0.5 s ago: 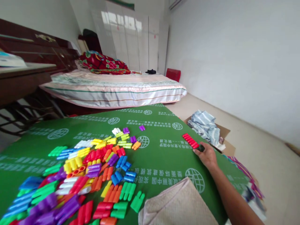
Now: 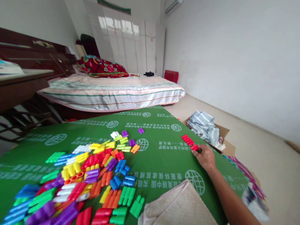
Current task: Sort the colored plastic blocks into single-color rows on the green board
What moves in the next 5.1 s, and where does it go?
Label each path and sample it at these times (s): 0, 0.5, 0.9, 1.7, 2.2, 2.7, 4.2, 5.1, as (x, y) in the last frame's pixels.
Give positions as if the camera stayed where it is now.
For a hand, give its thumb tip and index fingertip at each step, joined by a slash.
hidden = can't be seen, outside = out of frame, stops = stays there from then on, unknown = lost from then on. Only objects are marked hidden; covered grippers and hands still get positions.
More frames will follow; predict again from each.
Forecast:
red plastic block: (195, 149) (160, 170) (140, 185) stops
right hand: (193, 150)/(196, 148) (164, 170)/(165, 160) (154, 184)/(152, 176) outside outside outside outside (158, 170)/(160, 163)

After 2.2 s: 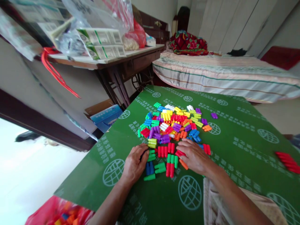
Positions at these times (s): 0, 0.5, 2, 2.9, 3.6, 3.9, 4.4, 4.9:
red three-prong plastic block: hidden hidden hidden (228, 150) (234, 157) stops
left hand: (149, 152)/(150, 149) (148, 152)/(149, 149) (144, 154)/(147, 150) (145, 152)/(146, 147) (150, 140)/(149, 136) (158, 134)/(156, 126) (155, 143)/(155, 138) (144, 135)/(144, 132)
right hand: (182, 156)/(176, 154) (179, 165)/(172, 158) (150, 147)/(153, 148) (225, 151)/(228, 147) (204, 142)/(202, 137) (173, 126)/(172, 119) (181, 127)/(179, 129) (178, 126)/(178, 129)

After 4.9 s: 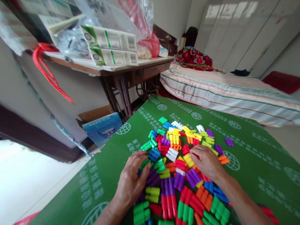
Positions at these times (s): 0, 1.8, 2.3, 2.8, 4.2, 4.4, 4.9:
red plastic block: (195, 156) outside outside hidden hidden outside outside
red two-prong plastic block: hidden hidden hidden hidden (182, 149) (207, 162) outside
right hand: (191, 152)/(190, 156) outside outside unknown

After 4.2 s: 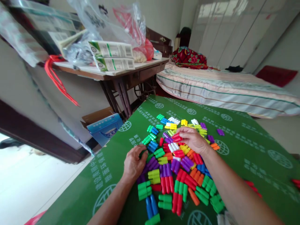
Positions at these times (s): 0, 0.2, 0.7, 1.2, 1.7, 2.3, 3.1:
red two-prong plastic block: (176, 137) (197, 147) (226, 194) (235, 198) (232, 188) (233, 188) hidden
red plastic block: hidden hidden hidden hidden (168, 145) (167, 141) (196, 169)
yellow plastic block: hidden hidden hidden hidden hidden (173, 139) (204, 165)
left hand: (147, 151)/(148, 150) (147, 150)/(148, 150) (162, 147)/(162, 142) (169, 143)/(165, 137) (171, 140)/(165, 140) (169, 136)/(166, 136) (205, 167)/(196, 163)
right hand: (180, 136)/(177, 134) (199, 142)/(196, 140) (222, 182)/(217, 181) (233, 188)/(225, 185) (238, 196)/(229, 189) (250, 206)/(239, 199) (205, 171)/(200, 158)

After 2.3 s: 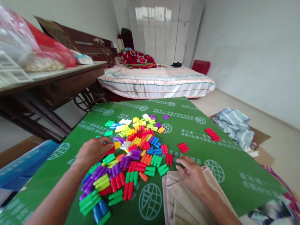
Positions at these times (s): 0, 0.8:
red plastic block: (111, 151) (130, 162)
yellow plastic block: (117, 145) (146, 154)
left hand: (111, 145)/(109, 146) (135, 156)/(134, 157)
right hand: (178, 165)/(173, 165) (147, 159)/(143, 150)

